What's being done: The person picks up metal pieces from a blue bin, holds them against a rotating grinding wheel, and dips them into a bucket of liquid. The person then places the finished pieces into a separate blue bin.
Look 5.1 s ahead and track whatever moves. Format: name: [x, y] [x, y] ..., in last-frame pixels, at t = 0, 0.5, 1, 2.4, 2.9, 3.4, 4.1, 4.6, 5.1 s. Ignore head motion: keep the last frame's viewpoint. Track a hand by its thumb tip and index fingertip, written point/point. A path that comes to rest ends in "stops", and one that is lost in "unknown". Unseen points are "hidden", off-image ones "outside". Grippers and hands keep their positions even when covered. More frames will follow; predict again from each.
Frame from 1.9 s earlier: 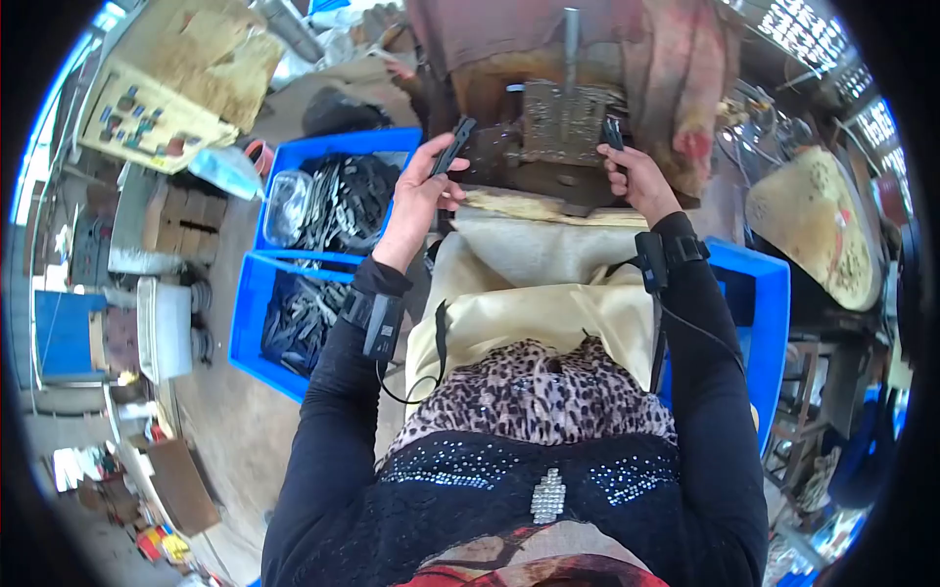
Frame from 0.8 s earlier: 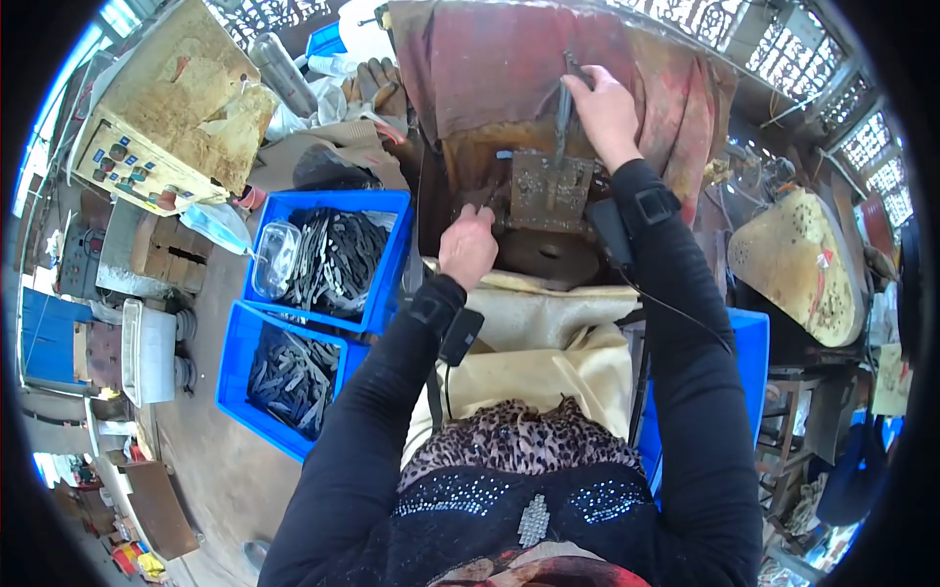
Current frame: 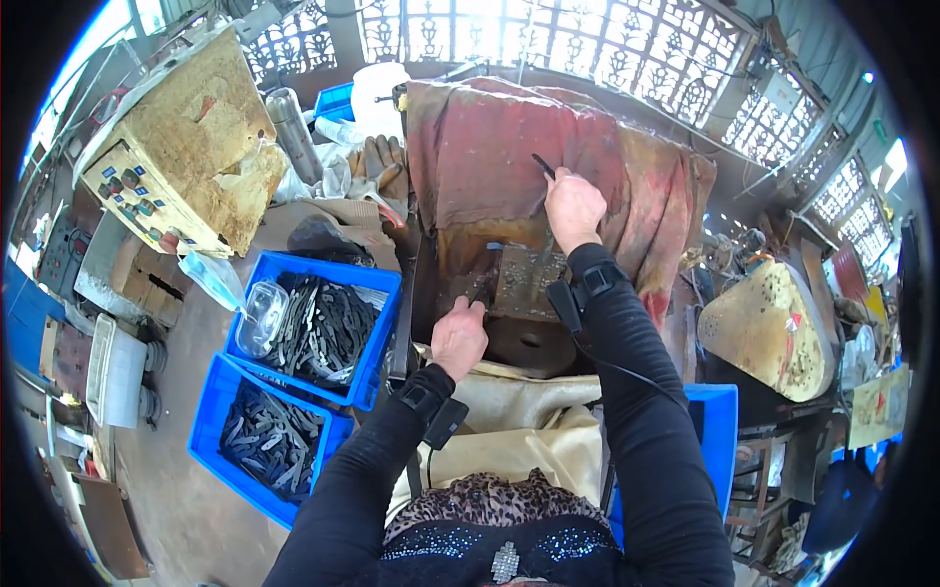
hinged metal clamp plate with lever handle: [532, 274] [528, 275] [527, 277] [526, 275] [526, 276] [526, 277] [536, 284] [552, 375] [571, 378]
bunch of dark flat metal blades: [545, 167] [543, 168] [543, 167] [544, 168] [544, 168] [544, 167] [555, 177] [541, 405] [532, 421]
dark flat metal blade: [477, 292] [477, 293] [476, 293] [476, 293] [476, 294] [477, 293] [474, 296] [463, 278] hidden
left hand: [474, 323]/[479, 318] [475, 325]/[476, 322] [475, 324]/[477, 321] [475, 324]/[477, 321] [475, 324]/[477, 324] [475, 326]/[477, 325] [472, 322]/[475, 320] [465, 309]/[474, 288] [475, 310]/[471, 311]

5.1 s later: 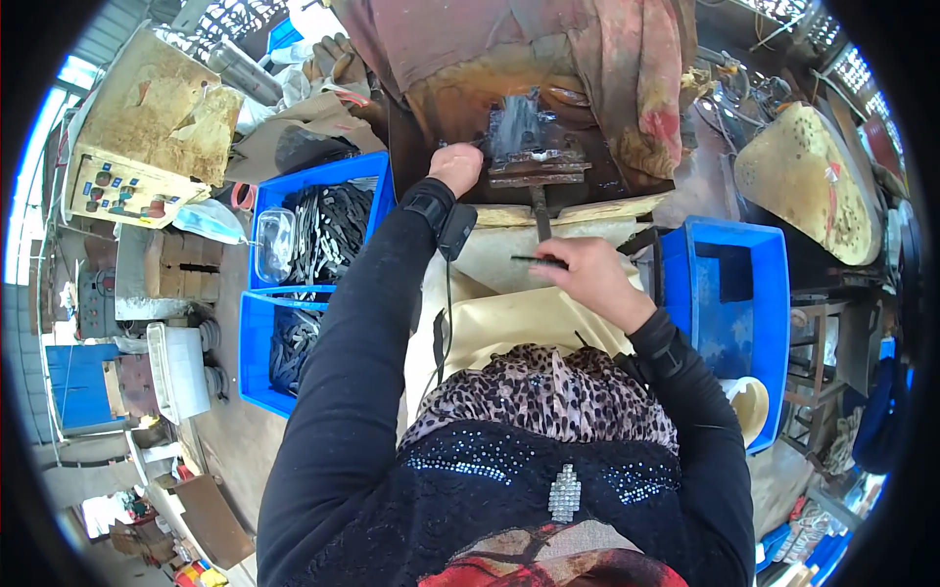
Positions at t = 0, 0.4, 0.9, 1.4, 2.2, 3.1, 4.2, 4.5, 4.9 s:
bunch of dark flat metal blades: [543, 263] [604, 190] [580, 145] [580, 145] [577, 135] [596, 149] [552, 271] [545, 272] [536, 277]
dark flat metal blade: hidden hidden hidden [531, 178] [525, 173] [471, 140] [501, 143] [508, 145] [489, 136]
dark flat metal blade: [507, 158] [499, 125] [530, 150] [547, 163] [542, 158] [541, 183] hidden hidden hidden
left hand: [474, 165]/[472, 168] [484, 158]/[476, 166] [530, 192]/[534, 178] [525, 198]/[541, 157] [529, 187]/[531, 172] [469, 163]/[476, 141] [486, 156]/[499, 150] [488, 158]/[502, 154] [476, 159]/[489, 152]
right hand: [544, 265]/[544, 253] [592, 192]/[585, 182] [568, 139]/[564, 134] [564, 146]/[564, 152] [565, 136]/[566, 149] [582, 148]/[577, 155] [543, 294]/[542, 262] [541, 287]/[543, 263] [554, 280]/[546, 266]

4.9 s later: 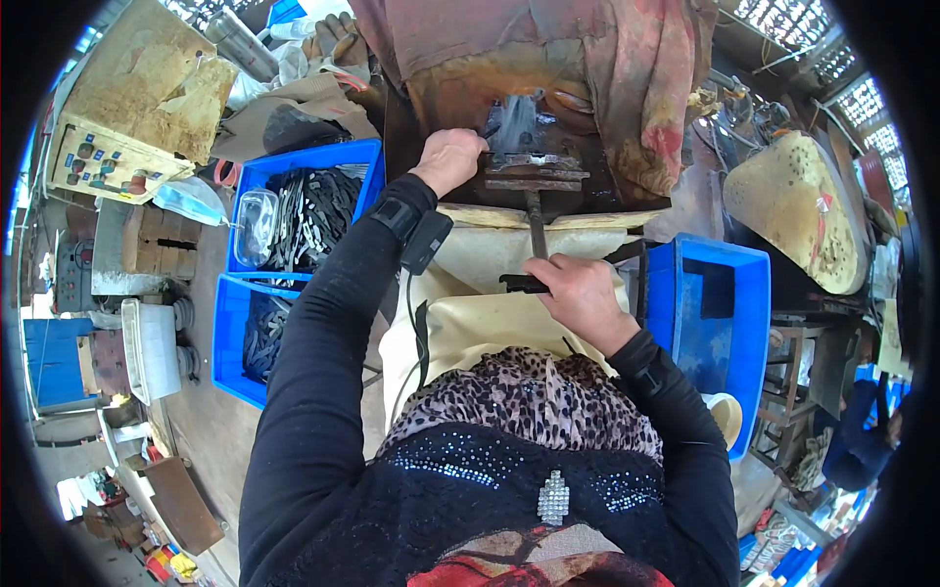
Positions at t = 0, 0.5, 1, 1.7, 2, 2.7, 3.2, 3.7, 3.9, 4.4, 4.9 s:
hinged metal clamp plate with lever handle: [532, 176] [520, 139] [528, 118] stops
bunch of dark flat metal blades: [526, 283] [556, 92] [538, 8] [534, 3] [562, 21] [638, 212] [575, 223] [575, 216] [615, 210] [678, 368] [682, 371]
dark flat metal blade: [486, 134] [444, 114] [451, 118] [459, 125] [462, 119] [512, 137] [573, 186] [572, 177] [585, 183] [518, 117] [507, 130]
left hand: [471, 156]/[484, 150] [459, 158]/[454, 126] [465, 162]/[458, 130] [469, 164]/[466, 134] [472, 164]/[468, 133] [509, 177]/[516, 157] [579, 211]/[573, 213] [571, 198]/[565, 198] [580, 197]/[582, 191] [512, 149]/[519, 128] [500, 160]/[507, 142]
right hand: [543, 287]/[536, 273] [536, 98]/[550, 83] [524, 24]/[535, 20] [522, 17]/[533, 14] [545, 37]/[558, 28] [631, 236]/[614, 201] [559, 243]/[558, 242] [573, 248]/[570, 246] [628, 251]/[629, 251] [684, 374]/[682, 374] [685, 379]/[684, 383]

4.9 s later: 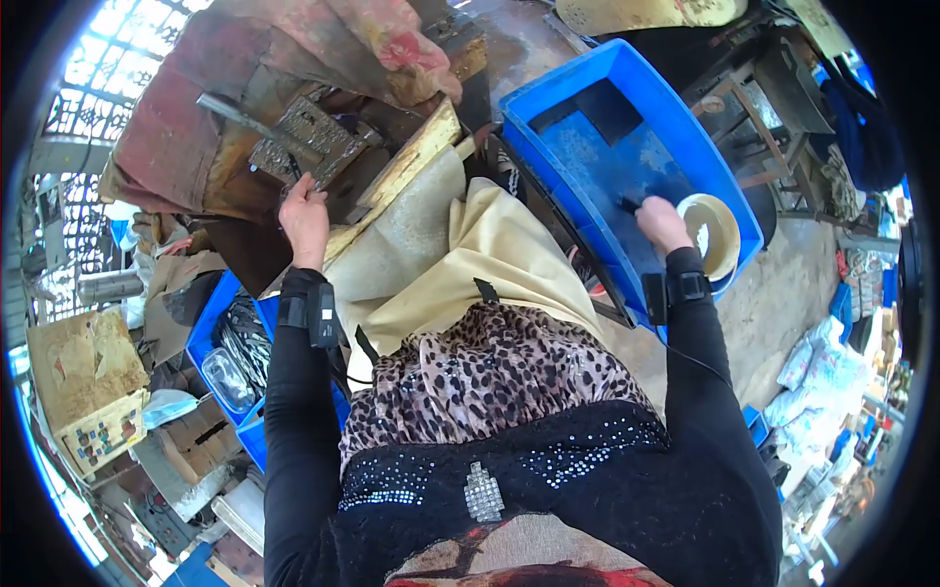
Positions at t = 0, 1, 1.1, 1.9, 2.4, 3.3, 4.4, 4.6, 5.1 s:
bunch of dark flat metal blades: [632, 207] [703, 187] [663, 167] [563, 150] [559, 148] hidden hidden hidden hidden
dark flat metal blade: [295, 169] [299, 171] [301, 171] [313, 173] stops
left hand: [310, 195]/[305, 176] [311, 196]/[310, 179] [312, 197]/[310, 181] [319, 202]/[321, 183] [316, 208]/[319, 190] stops
right hand: [641, 212]/[644, 216] [711, 193]/[704, 202] [675, 168]/[669, 177] [558, 127]/[555, 136] [550, 136]/[552, 142] [535, 125]/[548, 135] [533, 134]/[550, 132] [533, 135]/[553, 133] [546, 134]/[571, 106]

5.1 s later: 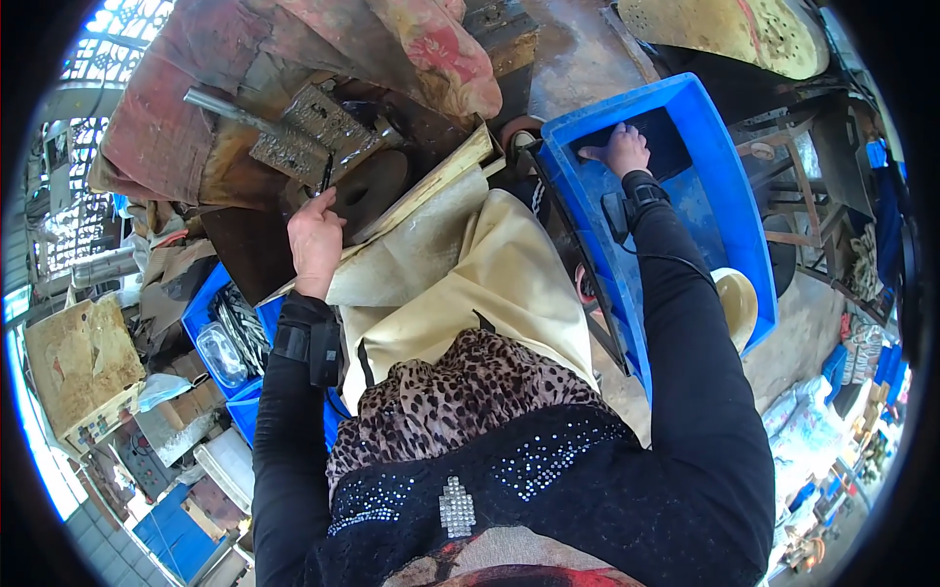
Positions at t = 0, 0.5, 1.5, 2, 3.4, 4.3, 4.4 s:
dark flat metal blade: [326, 175] [326, 175] [326, 174] [328, 171] [349, 167] [254, 191] [255, 204]
left hand: [325, 213]/[333, 190] [324, 214]/[331, 190] [325, 210]/[330, 188] [327, 205]/[332, 184] [335, 191]/[343, 174] [279, 234]/[266, 199] [278, 238]/[267, 211]
right hand: [587, 155]/[620, 129] [580, 163]/[618, 133] [574, 151]/[614, 130] [582, 165]/[620, 127] [563, 192]/[582, 203] [570, 193]/[596, 202] [575, 188]/[599, 196]

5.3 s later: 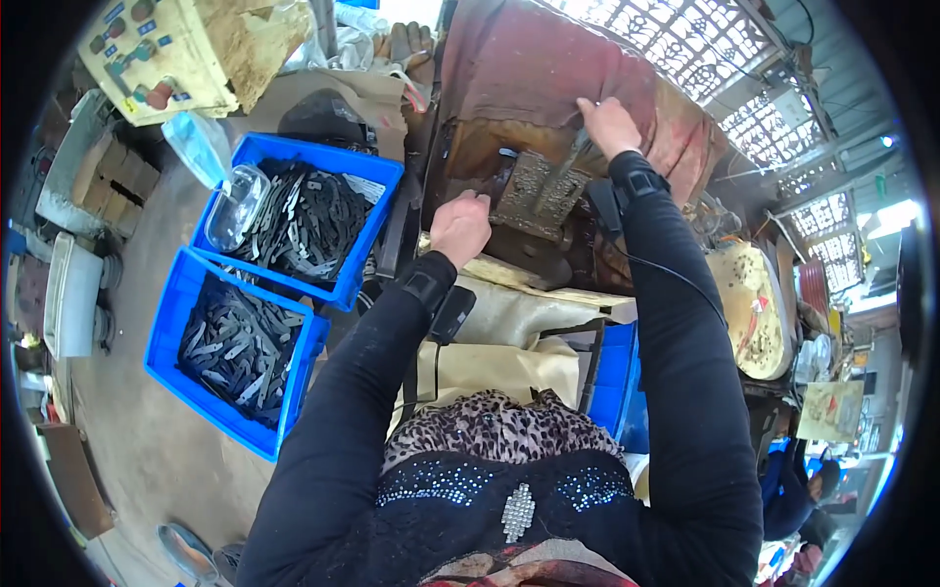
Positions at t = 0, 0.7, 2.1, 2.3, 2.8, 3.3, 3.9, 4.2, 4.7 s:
hinged metal clamp plate with lever handle: [543, 191] [544, 193] [547, 199] [545, 214] [549, 243] stops
dark flat metal blade: [482, 191] [481, 192] [485, 191] [481, 171] [496, 198] [539, 200] [531, 191] [521, 219] [524, 221]
dark flat metal blade: hidden hidden hidden hidden [561, 236] [561, 236] [602, 238] stops
left hand: [478, 216]/[484, 208] [477, 222]/[478, 222] [472, 211]/[478, 206] [467, 207]/[479, 193] [484, 209]/[485, 208] [503, 218]/[499, 219] [499, 198]/[523, 184] [498, 213]/[513, 212] [492, 215]/[516, 214]
right hand: [582, 99]/[608, 111] [581, 102]/[599, 110] [586, 130]/[605, 136] [573, 229]/[592, 228] [531, 327]/[550, 309] [560, 291]/[571, 273] [599, 247]/[602, 248] [594, 248]/[596, 254] [594, 250]/[596, 257]

